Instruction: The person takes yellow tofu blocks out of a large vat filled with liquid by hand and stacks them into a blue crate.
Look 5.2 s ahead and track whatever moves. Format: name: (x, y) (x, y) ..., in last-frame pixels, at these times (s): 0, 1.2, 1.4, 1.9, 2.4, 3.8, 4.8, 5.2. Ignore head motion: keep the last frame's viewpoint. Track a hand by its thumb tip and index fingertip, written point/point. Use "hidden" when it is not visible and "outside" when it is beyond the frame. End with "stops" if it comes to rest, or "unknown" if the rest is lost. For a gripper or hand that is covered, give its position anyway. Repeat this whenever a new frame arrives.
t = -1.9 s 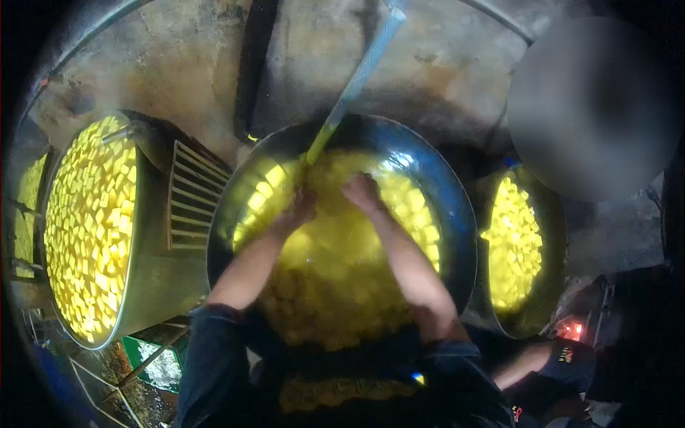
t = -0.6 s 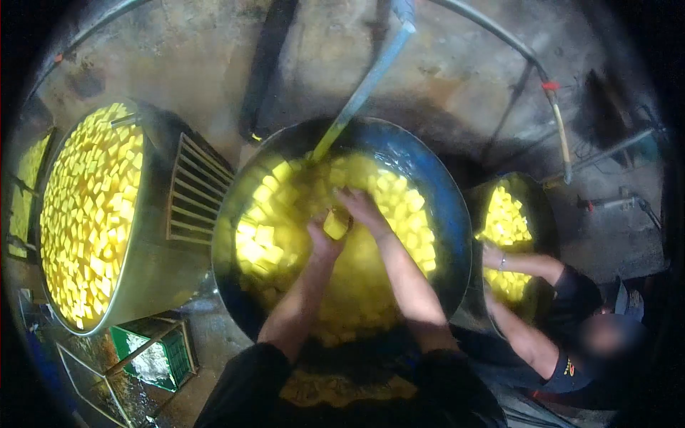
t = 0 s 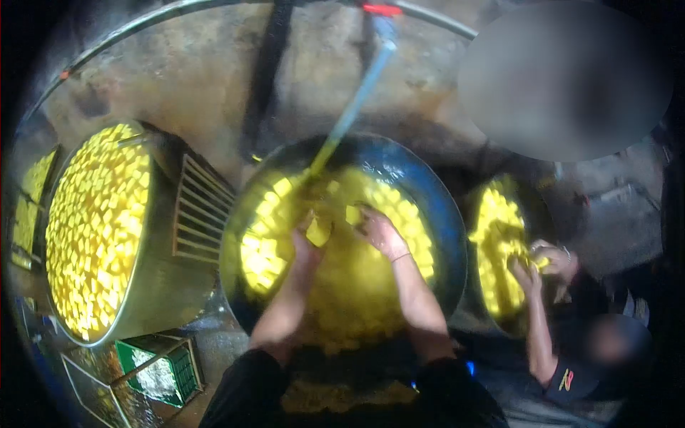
stack of yellow tofu blocks: (318, 230) (392, 417) (383, 411) hidden hidden hidden hidden hidden
stack of yellow tofu blocks: hidden hidden hidden hidden hidden (340, 230) (331, 232) (407, 274)
left hand: (307, 217)/(319, 209) (439, 357)/(448, 331) (443, 356)/(448, 326) (360, 309)/(359, 298) (329, 317)/(328, 314) (331, 221)/(341, 217) (319, 224)/(325, 217) (396, 242)/(414, 250)
right hand: (361, 216)/(356, 205) (397, 403)/(401, 411) (380, 401)/(388, 409) (448, 361)/(451, 356) (362, 290)/(364, 282) (345, 229)/(353, 224) (347, 231)/(349, 214) (400, 292)/(415, 255)

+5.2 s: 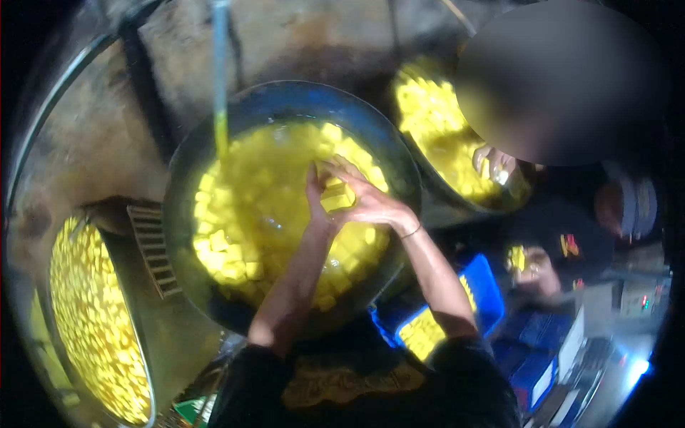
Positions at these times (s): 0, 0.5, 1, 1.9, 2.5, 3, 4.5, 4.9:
stack of yellow tofu blocks: (336, 194) (477, 311) (419, 314) hidden hidden hidden hidden hidden
stack of yellow tofu blocks: hidden hidden hidden hidden hidden (278, 183) (218, 203) (298, 194)
left hand: (310, 169)/(336, 167) (454, 239)/(445, 206) (409, 261)/(406, 230) (330, 248)/(329, 242) (297, 201)/(299, 189) (285, 187)/(286, 181) (201, 203)/(206, 188) (286, 180)/(298, 172)
right hand: (335, 216)/(331, 171) (481, 312)/(475, 302) (418, 307)/(425, 309) (335, 208)/(333, 199) (320, 166)/(317, 154) (298, 152)/(293, 146) (270, 197)/(268, 195) (301, 211)/(297, 179)

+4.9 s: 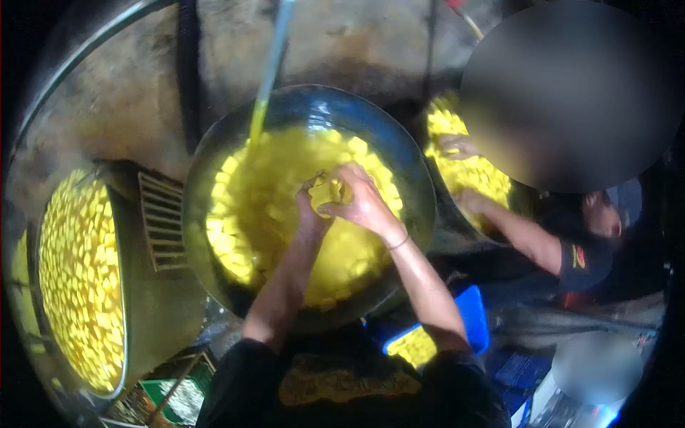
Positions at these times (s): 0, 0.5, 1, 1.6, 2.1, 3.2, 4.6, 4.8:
stack of yellow tofu blocks: (326, 194) (486, 311) (417, 354) (419, 342) hidden hidden hidden hidden
stack of yellow tofu blocks: hidden hidden hidden hidden hidden (281, 200) (285, 188) (324, 193)
left hand: (314, 179)/(327, 174) (493, 274)/(480, 269) (429, 289)/(434, 257) (393, 239)/(371, 206) (313, 265)/(317, 256) (287, 198)/(285, 196) (274, 179)/(281, 174) (308, 179)/(317, 175)
right hand: (329, 208)/(332, 178) (491, 316)/(485, 300) (414, 341)/(420, 347) (419, 336)/(419, 334) (347, 235)/(343, 227) (297, 184)/(298, 178) (315, 211)/(316, 198) (325, 207)/(330, 181)

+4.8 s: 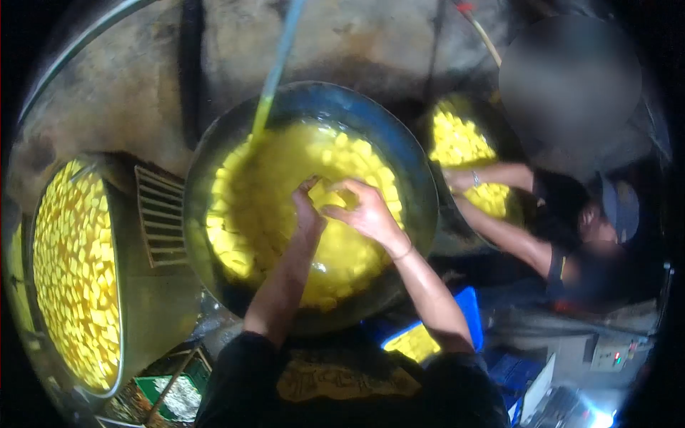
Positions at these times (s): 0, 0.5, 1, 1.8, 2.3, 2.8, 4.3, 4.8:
stack of yellow tofu blocks: (329, 197) (495, 297) (424, 322) (420, 328) hidden hidden hidden hidden
stack of yellow tofu blocks: hidden hidden hidden hidden hidden hidden (243, 189) (267, 188)
left hand: (311, 181)/(321, 177) (491, 257)/(480, 249) (429, 281)/(443, 250) (365, 270)/(366, 253) (306, 254)/(312, 242) (292, 220)/(292, 214) (227, 186)/(235, 173) (250, 182)/(260, 172)
right hand: (330, 213)/(335, 186) (495, 309)/(492, 289) (419, 314)/(417, 319) (416, 320)/(420, 315) (322, 236)/(319, 226) (311, 187)/(311, 184) (255, 177)/(257, 167) (291, 180)/(289, 172)

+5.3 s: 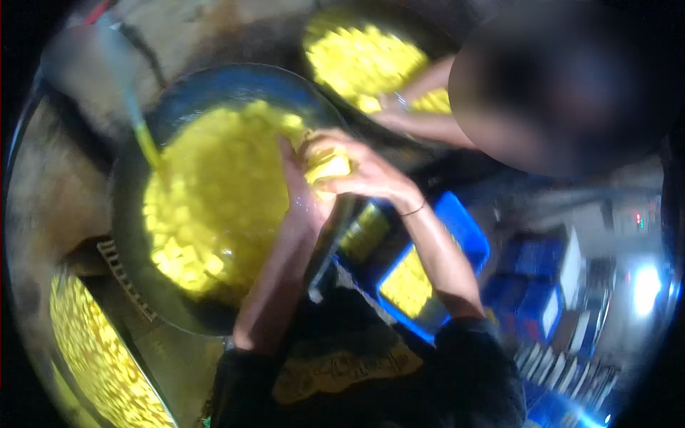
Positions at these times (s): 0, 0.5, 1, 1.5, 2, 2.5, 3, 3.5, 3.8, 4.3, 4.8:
stack of yellow tofu blocks: (326, 168) (438, 267) (425, 282) hidden hidden hidden hidden hidden hidden hidden hidden
left hand: (283, 142)/(322, 131) (384, 216)/(377, 182) (379, 222)/(372, 189) (375, 227)/(365, 192) (273, 252)/(263, 238) (255, 268)/(253, 254) (224, 201)/(222, 191) (209, 177)/(209, 167) (204, 177)/(206, 167) (194, 175)/(201, 164) (189, 179)/(199, 170)
right hand: (327, 193)/(313, 159) (448, 266)/(441, 264) (417, 272)/(431, 272) (410, 283)/(415, 278) (360, 237)/(362, 227) (277, 198)/(273, 193) (229, 147)/(228, 142) (223, 159)/(222, 148) (207, 180)/(211, 167) (225, 164)/(225, 157) (234, 189)/(228, 177)

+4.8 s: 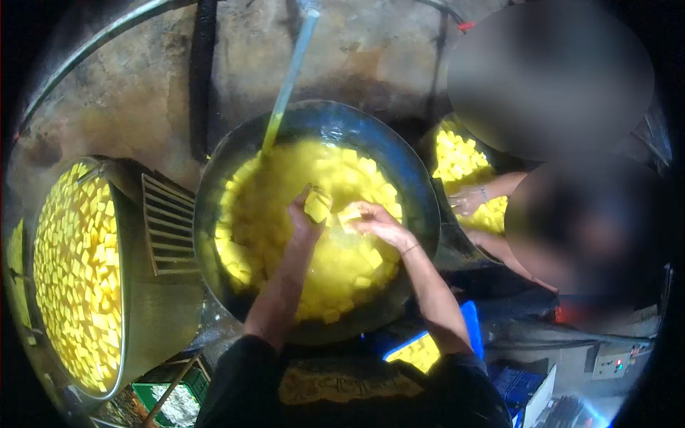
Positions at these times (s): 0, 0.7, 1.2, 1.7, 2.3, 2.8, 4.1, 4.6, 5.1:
stack of yellow tofu blocks: (318, 204) (496, 332) (437, 370) (419, 334) (425, 330) hidden hidden hidden hidden
left hand: (309, 190)/(321, 189) (493, 300)/(498, 317) (420, 351)/(424, 346) (412, 343)/(417, 337) (406, 352)/(413, 342) (404, 368)/(407, 356) (337, 268)/(336, 264) (305, 221)/(306, 212) (305, 208)/(309, 201)
right hand: (353, 224)/(348, 211) (491, 344)/(496, 321) (436, 376)/(438, 369) (416, 329)/(418, 325) (422, 325)/(432, 323) (416, 323)/(420, 322) (372, 262)/(365, 249) (338, 186)/(340, 180) (334, 177)/(332, 171)

